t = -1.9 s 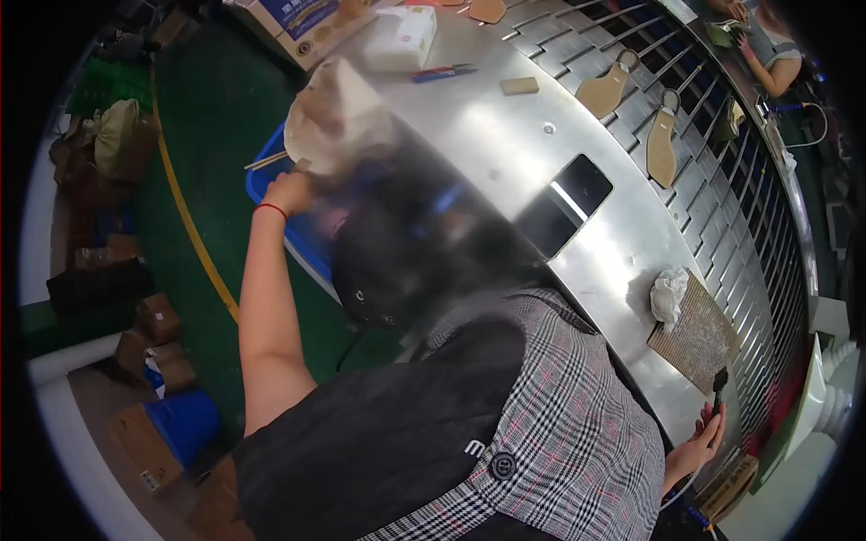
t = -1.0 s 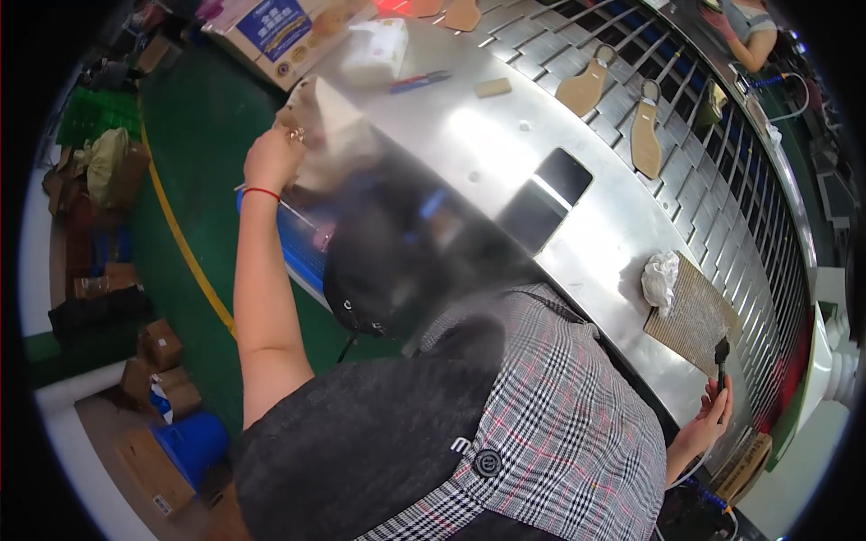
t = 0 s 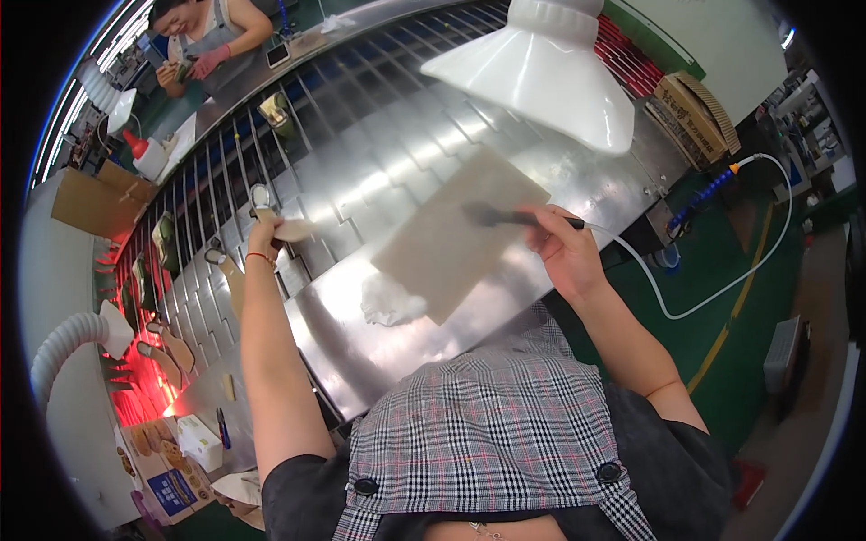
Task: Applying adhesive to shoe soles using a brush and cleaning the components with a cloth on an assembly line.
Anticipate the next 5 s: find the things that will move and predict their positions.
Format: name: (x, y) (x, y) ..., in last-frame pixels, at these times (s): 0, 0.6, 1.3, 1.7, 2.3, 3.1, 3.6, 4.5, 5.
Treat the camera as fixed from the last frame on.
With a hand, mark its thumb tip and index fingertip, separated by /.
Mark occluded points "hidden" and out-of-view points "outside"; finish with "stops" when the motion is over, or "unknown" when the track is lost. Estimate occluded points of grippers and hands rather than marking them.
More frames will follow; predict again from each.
black glue brush with tube: (521, 218) (451, 241) (396, 277) (392, 274) (413, 285) (385, 326) (384, 321) (362, 304) (364, 297)
tan heeled shoe sole: (279, 223) (384, 322) (350, 311) (359, 303) (370, 289) (364, 290) (371, 295) (354, 296) (352, 296)
left hand: (282, 215)/(277, 212) (347, 298)/(394, 282) (315, 297)/(348, 255) (325, 279)/(357, 235) (332, 274)/(358, 231) (331, 277)/(350, 231) (339, 273)/(359, 233) (318, 285)/(331, 238) (322, 281)/(331, 237)
right hand: (544, 212)/(524, 211) (498, 226)/(468, 229) (433, 257)/(404, 261) (409, 265)/(393, 263) (414, 295)/(408, 279) (394, 334)/(378, 310) (402, 330)/(373, 314) (370, 317)/(352, 289) (371, 309)/(359, 285)

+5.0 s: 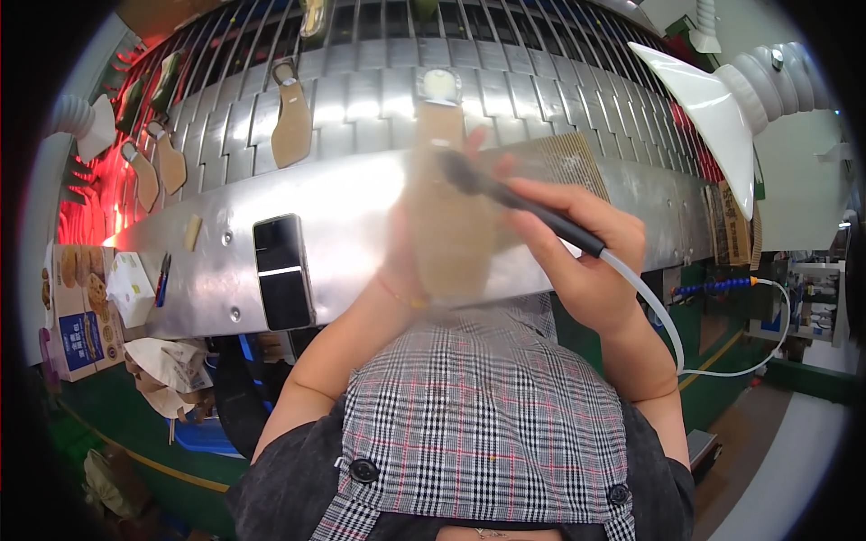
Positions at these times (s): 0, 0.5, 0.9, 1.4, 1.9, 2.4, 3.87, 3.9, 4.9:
black glue brush with tube: (520, 203) (501, 287) (510, 287) (492, 336) (477, 277) (501, 269) (578, 197) (573, 198) (554, 220)
tan heeled shoe sole: (448, 196) (441, 196) (433, 195) (431, 182) (423, 189) (416, 193) (330, 215) (328, 216) (320, 242)
left hand: (421, 163)/(463, 123) (418, 160)/(456, 126) (410, 156)/(451, 119) (398, 150)/(437, 106) (393, 154)/(438, 116) (388, 153)/(432, 121) (271, 187)/(341, 157) (267, 193)/(335, 165) (404, 234)/(411, 192)
right hand: (519, 219)/(522, 186) (516, 296)/(504, 262) (524, 303)/(507, 273) (488, 337)/(483, 303) (490, 297)/(482, 265) (523, 291)/(500, 263) (590, 219)/(581, 191) (589, 219)/(580, 194) (565, 234)/(559, 212)

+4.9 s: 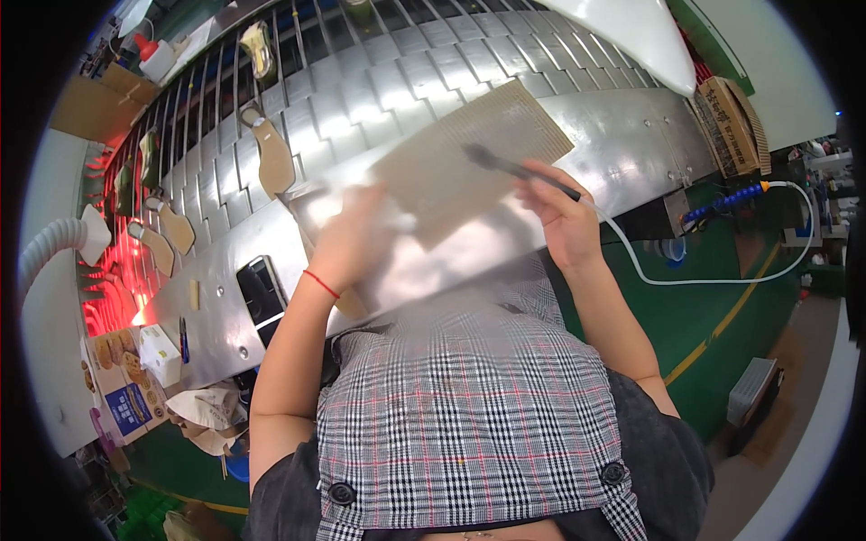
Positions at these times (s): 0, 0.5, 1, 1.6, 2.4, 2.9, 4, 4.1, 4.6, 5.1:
black glue brush with tube: (522, 172) (520, 168) (499, 178) (484, 183) (493, 194) (487, 183) (445, 174) (445, 176) (453, 202) (453, 202)
tan heeled shoe sole: (314, 250) (314, 250) (314, 250) (314, 250) (314, 250) (314, 250) (314, 250) (314, 250) (323, 270) (331, 265)
crumpled white cloth: (383, 214) (378, 180) (194, 236) (208, 305) (187, 324) (173, 339) (182, 342) stops
left hand: (385, 232)/(380, 191) (382, 193)/(377, 177) (191, 240)/(186, 231) (216, 307)/(193, 284) (167, 315)/(170, 316) (213, 316)/(186, 303) (257, 276)/(248, 265) (260, 266)/(259, 259) (254, 267)/(266, 258) (232, 279)/(242, 268)
right hand: (538, 182)/(526, 163) (548, 171)/(527, 162) (521, 178)/(503, 172) (505, 184)/(491, 177) (510, 192)/(495, 184) (519, 186)/(502, 177) (486, 182)/(460, 174) (484, 190)/(460, 182) (327, 282)/(329, 285) (334, 263)/(341, 272)

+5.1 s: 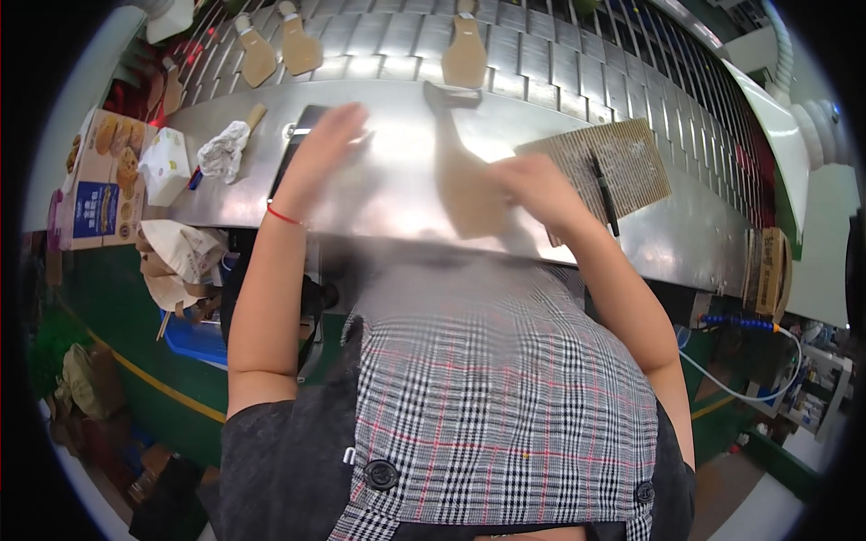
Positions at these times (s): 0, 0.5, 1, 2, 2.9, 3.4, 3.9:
tan heeled shoe sole: (464, 169) (503, 152) (602, 131) (588, 104) (544, 127) (477, 135) (418, 123)
crumpled white cloth: (223, 151) (233, 135) (223, 147) stops
left hand: (358, 113)/(363, 111) (240, 154)/(225, 123) (497, 57)/(577, 79) (603, 70)/(592, 78) (492, 13)/(544, 37) (497, 82)/(505, 33) (454, 69)/(501, 24)
right hand: (493, 171)/(482, 182) (543, 147)/(525, 155) (673, 176)/(627, 162) (660, 312)/(671, 139) (582, 321)/(562, 309) (588, 303)/(577, 294) (586, 297)/(600, 281)

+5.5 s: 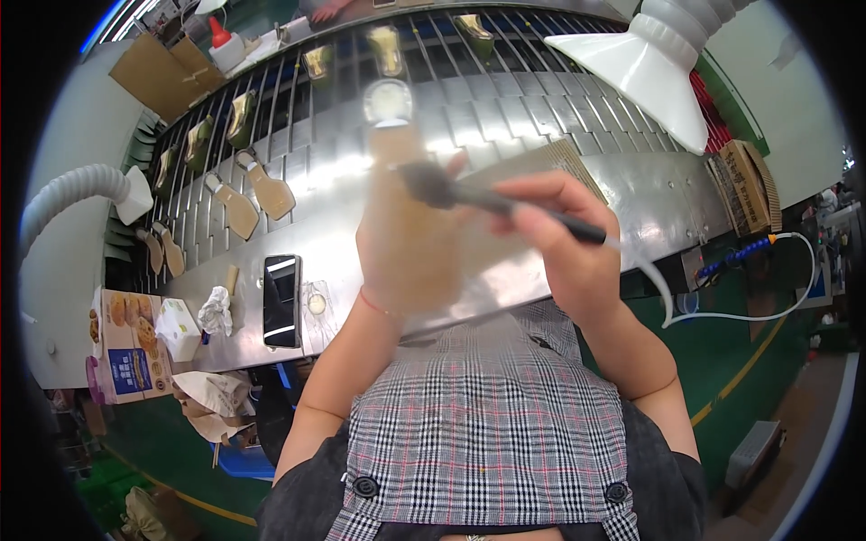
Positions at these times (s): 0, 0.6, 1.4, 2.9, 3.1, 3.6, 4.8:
black glue brush with tube: (501, 204) (447, 255) (429, 274) (438, 319) (441, 302) (460, 284) (510, 268)
tan heeled shoe sole: (407, 210) (382, 218) (376, 222) (369, 235) (364, 242) (359, 261) (358, 273)
left hand: (398, 188)/(415, 137) (358, 212)/(382, 155) (340, 215)/(359, 165) (337, 192)/(377, 164) (330, 193)/(374, 160) (300, 198)/(407, 175) (266, 234)/(389, 204)
right hand: (523, 214)/(502, 196) (451, 282)/(439, 234) (437, 297)/(412, 255) (477, 350)/(441, 328) (477, 347)/(440, 330) (495, 343)/(458, 331) (532, 296)/(508, 284)

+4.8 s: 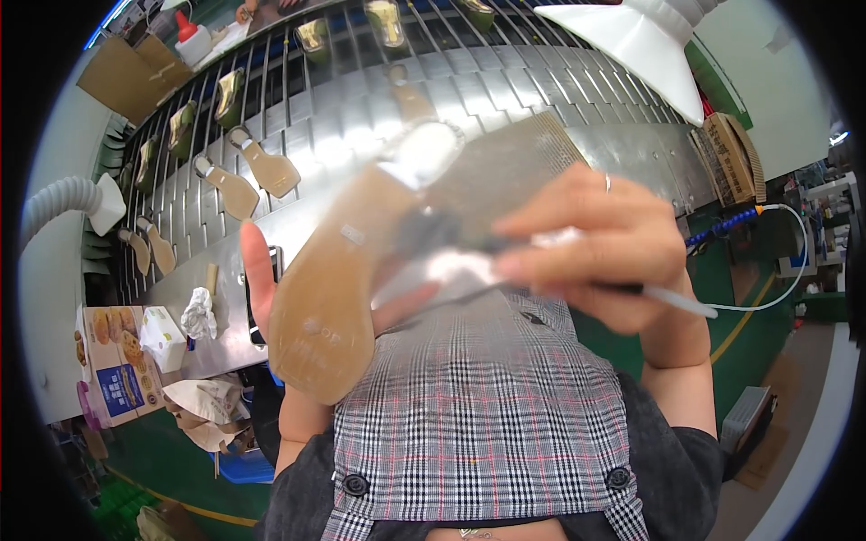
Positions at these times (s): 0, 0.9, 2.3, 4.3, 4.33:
black glue brush with tube: (517, 252) (427, 312) (392, 314) (398, 306) (409, 305)
tan heeled shoe sole: (345, 264) (348, 213) (320, 227) (270, 308) (270, 311)
left hand: (239, 230)/(374, 185) (317, 190)/(332, 136) (275, 180)/(300, 152) (195, 283)/(279, 231) (197, 284)/(280, 234)
right hand: (544, 282)/(520, 271) (429, 349)/(422, 313) (439, 374)/(399, 350) (439, 303)/(388, 289) (454, 311)/(400, 295)

